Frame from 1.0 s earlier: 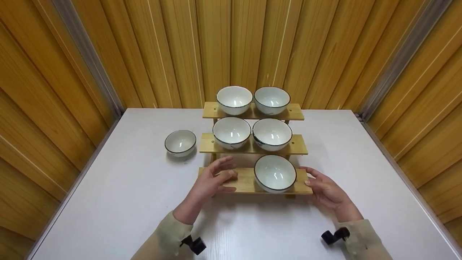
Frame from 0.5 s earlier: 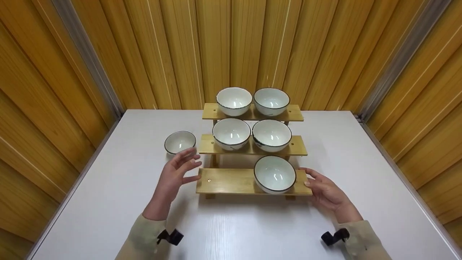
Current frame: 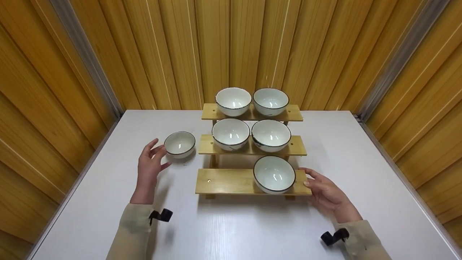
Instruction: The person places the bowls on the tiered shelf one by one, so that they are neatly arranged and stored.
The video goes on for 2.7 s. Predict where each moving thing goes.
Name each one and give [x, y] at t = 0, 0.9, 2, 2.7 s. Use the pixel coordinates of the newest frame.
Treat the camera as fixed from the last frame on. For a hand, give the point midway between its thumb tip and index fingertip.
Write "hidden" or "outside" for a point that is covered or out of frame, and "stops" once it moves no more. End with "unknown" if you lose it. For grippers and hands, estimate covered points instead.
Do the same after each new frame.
white ceramic bowl with dark rim: [180, 144] [180, 144] [176, 151] [201, 164]
left hand: [165, 146] [171, 146] [166, 153] [193, 162]

